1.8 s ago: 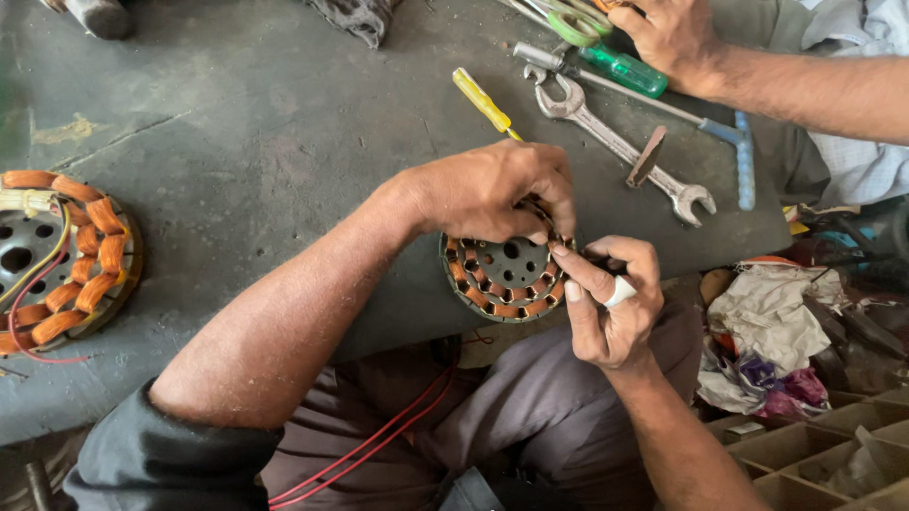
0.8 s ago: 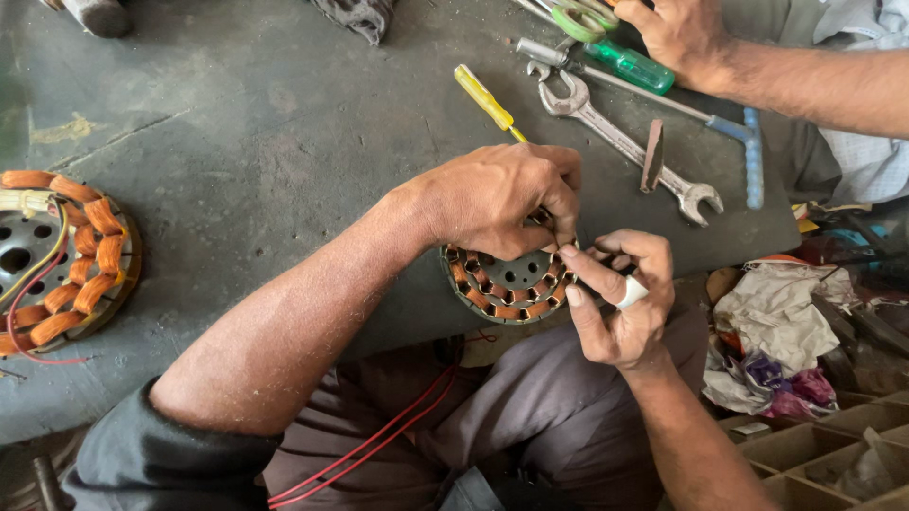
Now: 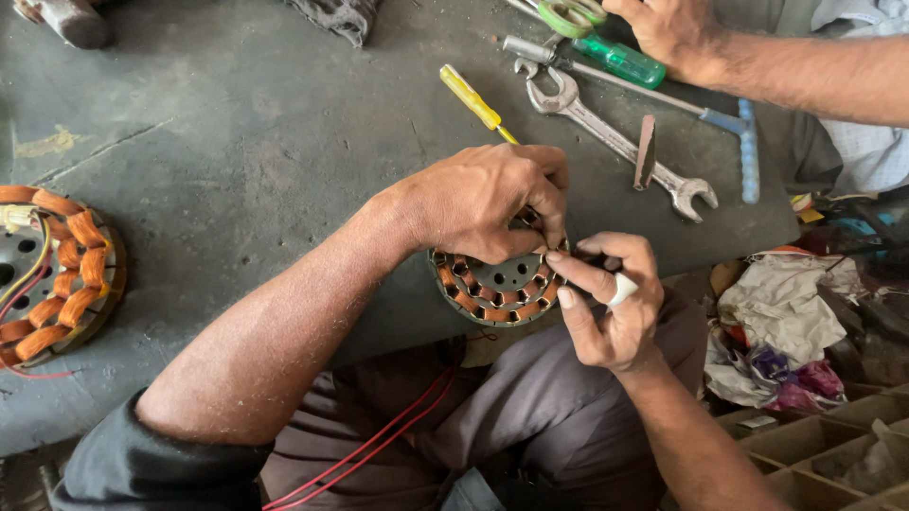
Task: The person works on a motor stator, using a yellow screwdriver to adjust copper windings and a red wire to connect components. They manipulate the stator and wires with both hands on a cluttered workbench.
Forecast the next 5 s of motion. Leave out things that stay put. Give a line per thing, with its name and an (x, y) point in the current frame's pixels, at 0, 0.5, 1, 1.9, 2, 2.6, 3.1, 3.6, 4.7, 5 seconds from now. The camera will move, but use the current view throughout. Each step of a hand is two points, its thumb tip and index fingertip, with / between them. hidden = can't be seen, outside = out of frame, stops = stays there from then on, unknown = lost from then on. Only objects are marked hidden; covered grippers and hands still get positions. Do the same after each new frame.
motor stator with dull copper windings: (498, 263) (499, 261) (500, 259) (517, 262) (517, 262) (521, 257) (523, 265) (517, 264) (571, 212) (530, 251)
left hand: (530, 244)/(547, 244) (530, 240)/(542, 241) (534, 242)/(542, 240) (555, 220)/(557, 130) (547, 216)/(532, 115) (527, 333)/(470, 167) (535, 340)/(477, 170) (531, 340)/(462, 160) (588, 267)/(595, 100) (535, 292)/(430, 167)
right hand: (565, 288)/(560, 256) (561, 282)/(569, 248) (560, 281)/(551, 252) (595, 284)/(627, 210) (596, 282)/(626, 210) (568, 230)/(549, 236) (547, 241)/(537, 237) (583, 255)/(548, 254) (650, 158)/(659, 103) (648, 146)/(656, 98)

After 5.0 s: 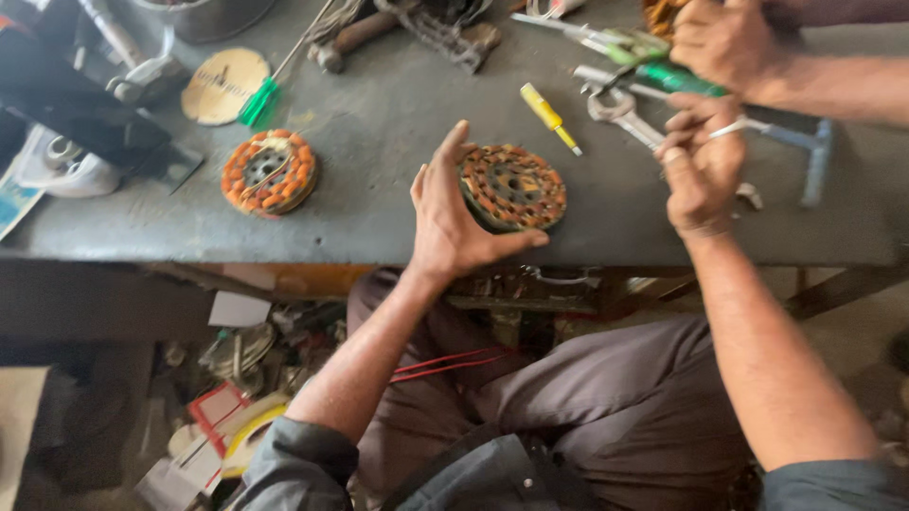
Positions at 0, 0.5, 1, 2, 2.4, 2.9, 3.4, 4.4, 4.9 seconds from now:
motor stator with dull copper windings: (511, 187) (506, 206) (480, 195) (513, 195) (513, 190) (520, 187) (491, 197) (529, 191) (529, 191)
red wire test leads: (446, 365) (446, 365) (446, 365) (446, 365) (446, 365) (446, 365) (446, 365) (343, 359) (428, 358)
left hand: (537, 240)/(456, 129) (472, 286)/(380, 215) (408, 331)/(367, 285) (392, 322)/(358, 272) (385, 320)/(348, 270) (378, 319)/(339, 268) (346, 299)/(310, 269) (397, 395)/(383, 373) (321, 349)/(357, 326)
right hand: (676, 152)/(679, 112) (650, 160)/(649, 130) (454, 247)/(495, 121) (501, 225)/(510, 210) (512, 220)/(525, 217) (513, 213)/(519, 204) (460, 212)/(460, 196) (378, 380)/(381, 349) (512, 431)/(501, 423)

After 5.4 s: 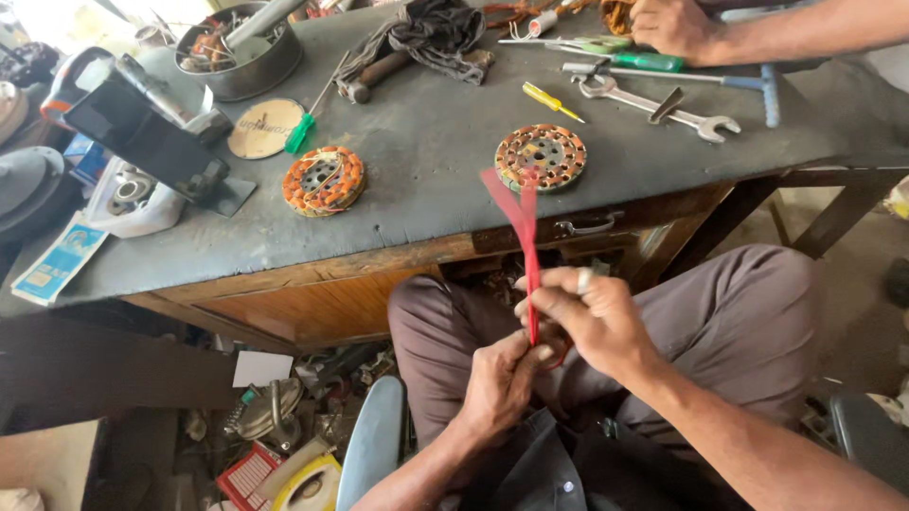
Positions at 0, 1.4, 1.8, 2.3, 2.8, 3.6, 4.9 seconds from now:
red wire test leads: (531, 277) (523, 298) stops
left hand: (543, 346)/(553, 333) (435, 180)/(435, 165) (436, 181)/(435, 169) (426, 192)/(431, 180) (418, 202)/(423, 197) (423, 197)/(426, 189) (429, 194)/(428, 182)
right hand: (540, 295)/(526, 295) (637, 173)/(637, 163) (638, 177)/(637, 169) (644, 181)/(643, 173) (645, 182)/(644, 176) (642, 173)/(641, 168) (631, 170)/(632, 162)

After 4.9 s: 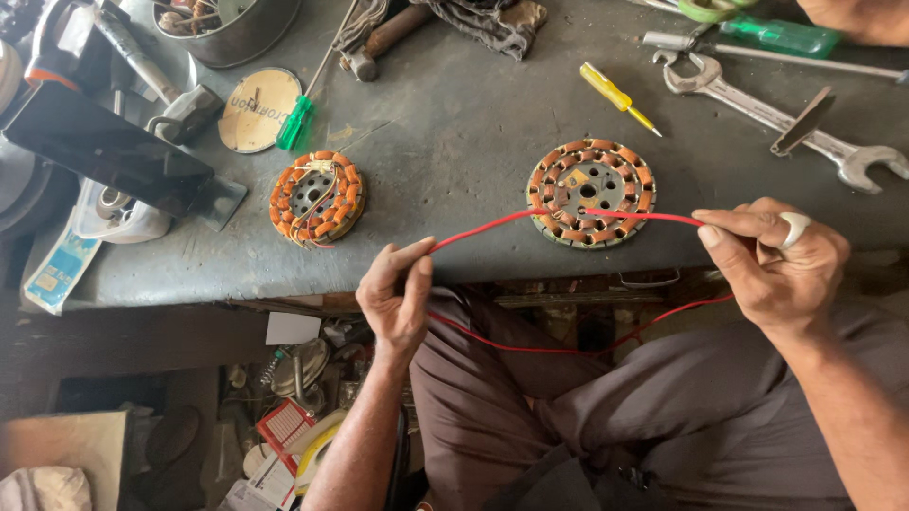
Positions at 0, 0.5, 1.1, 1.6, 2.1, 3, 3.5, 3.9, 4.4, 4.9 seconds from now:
motor stator with dull copper windings: (591, 193) (591, 193) (591, 193) (591, 193) (591, 193) (591, 193) (560, 191) (568, 185) (569, 180) (579, 183)
red wire test leads: (554, 351) (552, 351) (551, 351) (501, 368) (506, 365) (499, 354) (437, 229) (467, 227) (525, 179) (522, 173)
left hand: (424, 257)/(423, 241) (424, 255)/(425, 238) (425, 254)/(425, 238) (461, 262)/(463, 246) (456, 258)/(456, 240) (483, 356)/(508, 344) (399, 190)/(418, 182) (428, 145)/(449, 142) (526, 56)/(540, 69) (516, 71)/(531, 89)
right hand: (705, 226)/(706, 217) (699, 229)/(698, 219) (699, 230)/(699, 222) (604, 186)/(598, 175) unknown

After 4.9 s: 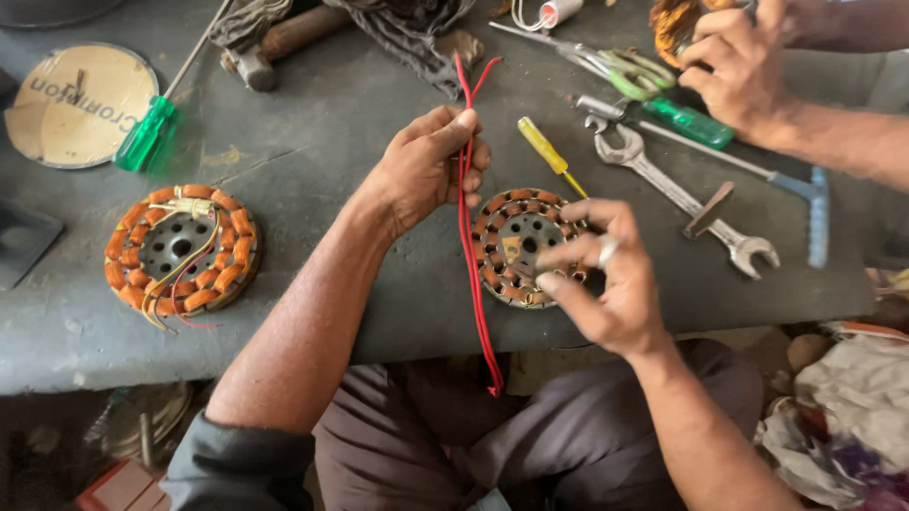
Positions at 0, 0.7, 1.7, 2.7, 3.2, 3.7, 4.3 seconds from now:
folded brown sandpaper strip: (709, 210) (634, 270) (551, 278) (524, 276) (519, 275) (526, 277) (621, 239)
left hand: (466, 111)/(478, 133) (477, 121)/(481, 135) (490, 137)/(482, 151) stops
right hand: (555, 273)/(557, 261) (643, 262)/(638, 255) (551, 285)/(559, 282) (517, 283)/(527, 286) (517, 284)/(521, 287) (518, 285)/(523, 290) (627, 238)/(630, 232)

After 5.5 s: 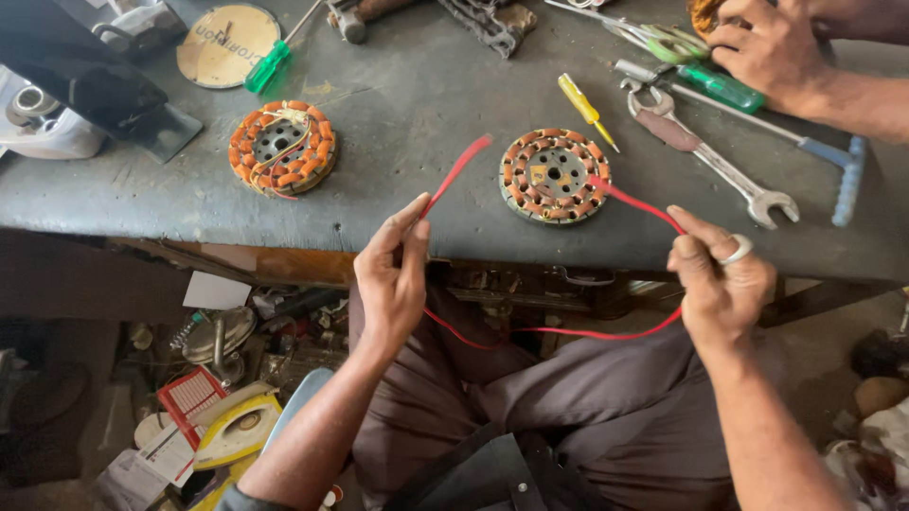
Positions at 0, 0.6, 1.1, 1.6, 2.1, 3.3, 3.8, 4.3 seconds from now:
red wire test leads: (554, 331) (557, 283) (553, 281) (563, 280) (561, 287) (562, 294) (498, 309) (456, 400)
left hand: (426, 227)/(425, 198) (450, 229)/(447, 214) (456, 233)/(453, 218) (466, 246)/(466, 241) (464, 259)/(470, 244) (465, 253)/(464, 250) (496, 330)/(511, 314) (458, 420)/(484, 400)
right hand: (675, 236)/(677, 213) (644, 238)/(651, 232) (642, 232)/(648, 226) (638, 228)/(644, 221) (641, 225)/(646, 217) (636, 231)/(640, 224) (523, 332)/(543, 323) (486, 462)/(514, 405)

